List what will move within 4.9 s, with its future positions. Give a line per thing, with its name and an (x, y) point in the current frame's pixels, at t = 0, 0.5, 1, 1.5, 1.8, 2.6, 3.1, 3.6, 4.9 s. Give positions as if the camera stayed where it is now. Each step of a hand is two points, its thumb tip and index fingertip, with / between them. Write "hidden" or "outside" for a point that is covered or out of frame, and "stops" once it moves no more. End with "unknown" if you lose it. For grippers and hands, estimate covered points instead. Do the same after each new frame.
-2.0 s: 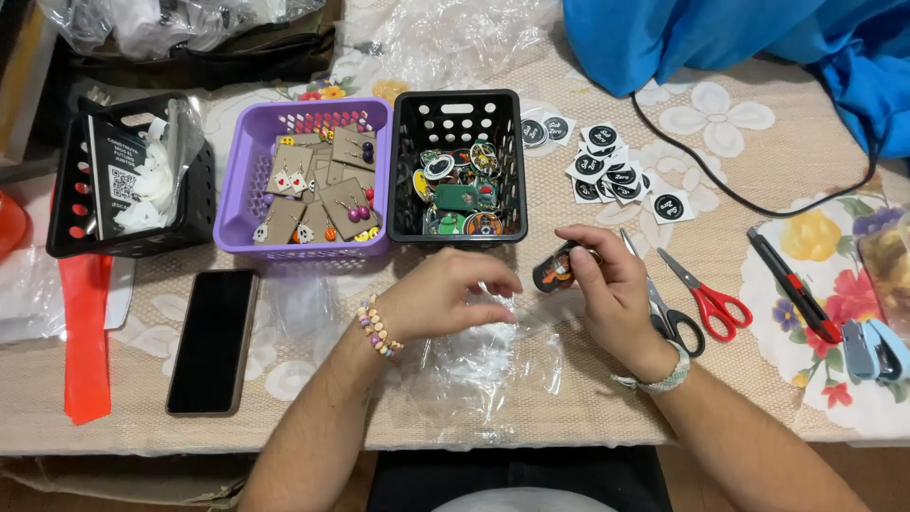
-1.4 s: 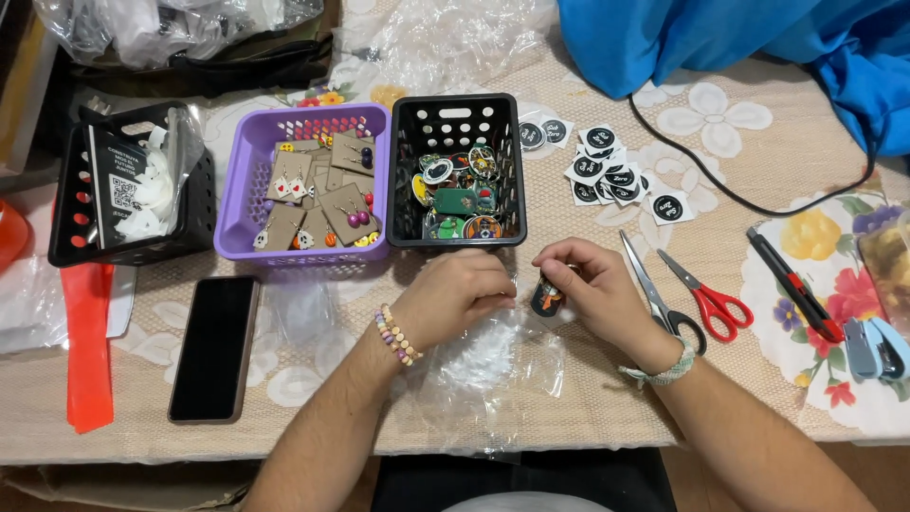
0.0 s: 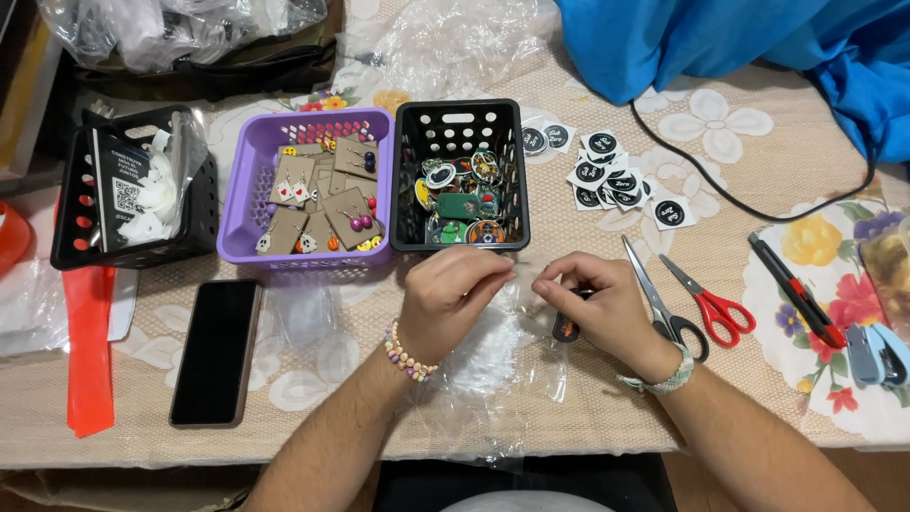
black tag keychain with orange picture: (566, 326) (574, 325) (577, 308) (593, 313) (579, 327) (556, 265) (579, 286) (563, 288) hidden
small clear plastic bag: (520, 284) (459, 214) (479, 227) (541, 287) (524, 289) (522, 284) (528, 273) (532, 272) hidden
left hand: (511, 267)/(517, 266) (417, 210)/(403, 195) (427, 214)/(418, 214) (509, 274)/(490, 247) (520, 288)/(526, 258) (510, 269)/(514, 261) (512, 277)/(518, 269) (511, 288)/(518, 279) (529, 295)/(531, 266)
right hand: (536, 287)/(540, 283) (534, 287)/(532, 297) (556, 263)/(569, 225) (575, 252)/(577, 252) (536, 293)/(538, 290) (558, 238)/(555, 229) (589, 292)/(605, 282) (574, 289)/(577, 286) (517, 298)/(509, 281)

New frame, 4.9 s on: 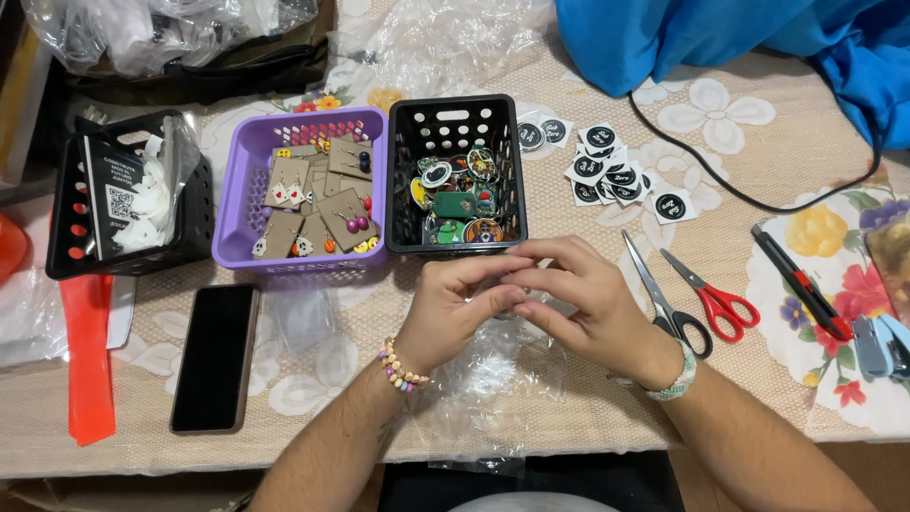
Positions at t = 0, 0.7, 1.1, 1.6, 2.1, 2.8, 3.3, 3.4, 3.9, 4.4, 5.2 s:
black tag keychain with orange picture: hidden (510, 291) (541, 287) (543, 282) (527, 280) hidden hidden hidden (520, 294) (516, 297) (536, 277)
small clear plastic bag: hidden (520, 284) (543, 277) (545, 276) (527, 269) (521, 266) (519, 266) (517, 270) (525, 280) (519, 282) (535, 267)
left hand: (526, 295)/(527, 266) (509, 276)/(520, 264) (535, 315)/(529, 242) (524, 293)/(521, 270) (509, 271)/(518, 262) (511, 271)/(512, 258) (507, 267)/(507, 261) (507, 270)/(504, 263) (505, 268)/(503, 256) (510, 273)/(511, 266) (501, 142)/(503, 140)
right hand: (512, 299)/(505, 282) (537, 284)/(571, 226) (583, 268)/(608, 257) (567, 265)/(610, 230) (544, 265)/(544, 256) (531, 268)/(527, 262) (535, 264)/(534, 264) (531, 267)/(530, 266) (558, 259)/(560, 256) (533, 277)/(534, 278) (552, 253)/(547, 250)

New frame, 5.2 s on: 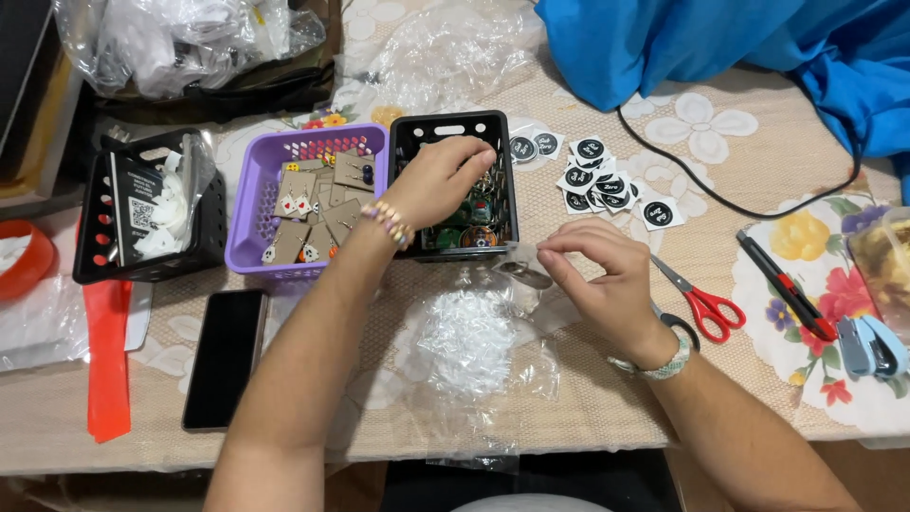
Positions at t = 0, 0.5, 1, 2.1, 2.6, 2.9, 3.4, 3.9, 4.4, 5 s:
black tag keychain with orange picture: (526, 274) (487, 266) (487, 266) (509, 186) hidden hidden hidden hidden hidden hidden
small clear plastic bag: (525, 265) (484, 260) (484, 261) (503, 175) hidden hidden hidden hidden hidden hidden
left hand: (493, 150)/(496, 150) (485, 176)/(473, 174) (502, 201)/(482, 185) (494, 230)/(478, 189) (496, 226)/(476, 192) (498, 225)/(478, 191) (399, 214)/(400, 205) (407, 234)/(413, 239) (486, 412)/(503, 345) (489, 304)/(501, 295)
right hand: (540, 252)/(536, 249) (502, 262)/(501, 265) (498, 262)/(498, 263) (512, 161)/(512, 160) (416, 148)/(418, 147) (442, 146)/(452, 137) (524, 289)/(518, 285) (452, 200)/(462, 201) (466, 191)/(463, 181) (538, 243)/(526, 222)

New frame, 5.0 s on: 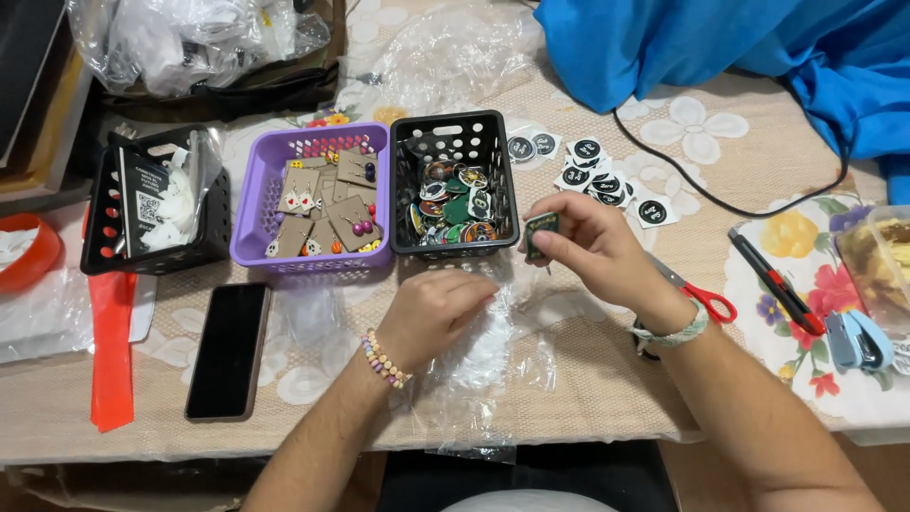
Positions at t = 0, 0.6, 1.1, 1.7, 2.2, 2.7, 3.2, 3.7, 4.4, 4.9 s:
green rectangular picture keychain: (540, 238) (557, 257) hidden hidden hidden hidden hidden (546, 261) (619, 118) (638, 207)
small clear plastic bag: hidden (512, 271) (504, 258) (494, 242) (482, 233) (478, 240) (477, 235) (461, 222) (521, 127) (527, 138)
small clear plastic bag: hidden hidden hidden (467, 451) (467, 463) (466, 475) (466, 487) (513, 306) hidden hidden
left hand: (489, 299)/(501, 290) (506, 244)/(501, 242) (494, 302)/(498, 307) (494, 233)/(509, 225) (477, 243)/(486, 232) (476, 246)/(485, 238) (472, 245)/(482, 235) (451, 217)/(462, 206) (514, 146)/(510, 145) (499, 151)/(519, 152)
right hand: (537, 238)/(526, 219) (520, 275)/(523, 260) (571, 237)/(572, 231) (537, 285)/(520, 285) outside/(446, 481) (470, 453)/(457, 426) (490, 474)/(471, 467) (512, 295)/(504, 280) (607, 122)/(629, 111) (682, 226)/(693, 194)

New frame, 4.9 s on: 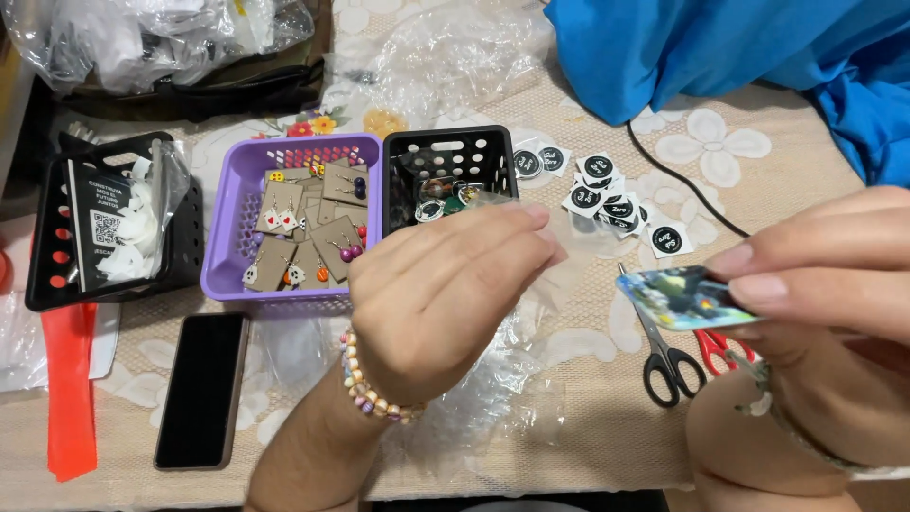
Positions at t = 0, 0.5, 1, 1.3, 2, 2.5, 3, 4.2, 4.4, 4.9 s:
green rectangular picture keychain: (688, 297) (667, 272) (677, 263) (652, 260) (637, 302) (611, 265) (590, 233) (601, 265) (595, 284) (560, 255)
small clear plastic bag: (569, 235) (596, 250) (598, 248) (604, 251) (606, 269) (597, 259) (591, 252) (605, 247) (598, 262) (572, 223)
left hand: (533, 254)/(555, 245) (574, 262)/(573, 253) (557, 259)/(565, 252) (558, 269)/(577, 254) (573, 274)/(582, 254) (583, 273)/(605, 244) (601, 276)/(601, 255) (604, 281)/(602, 184) (601, 266)/(605, 212) (563, 220)/(566, 210)
right hand: (746, 330)/(762, 293) (701, 295)/(712, 261) (705, 280)/(727, 256) (687, 285)/(679, 254) (691, 322)/(676, 299) (622, 273)/(634, 247) (646, 219)/(641, 229) (656, 222)/(642, 212) (655, 218)/(642, 212) (600, 233)/(616, 171)

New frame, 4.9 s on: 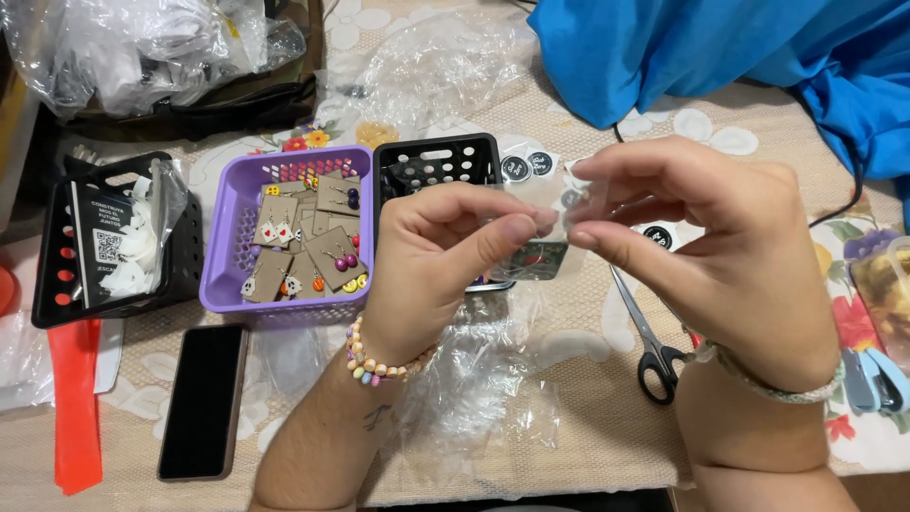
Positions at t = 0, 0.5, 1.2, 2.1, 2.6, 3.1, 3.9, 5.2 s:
green rectangular picture keychain: (530, 259) (552, 244) (543, 234) (398, 170) (391, 177) (397, 175) (423, 187) (401, 185)
small clear plastic bag: (540, 228) (547, 207) (541, 218) (402, 155) (396, 158) (404, 158) (432, 173) (407, 175)
round black and gold keychain: hidden hidden hidden hidden hidden (468, 236) (574, 351) (574, 351)
left hand: (532, 225)/(534, 214) (501, 203)/(517, 201) (515, 213)/(514, 187) (383, 140)/(381, 145) (377, 139)/(374, 149) (385, 139)/(382, 146) (412, 152)/(413, 161) (386, 144)/(387, 153)
right hand: (569, 236)/(580, 175) (596, 215)/(645, 208) (568, 200)/(574, 204) (458, 180)/(457, 194) (450, 176)/(434, 183) (475, 197)/(469, 197) (543, 291)/(549, 278) (451, 220)/(447, 231)

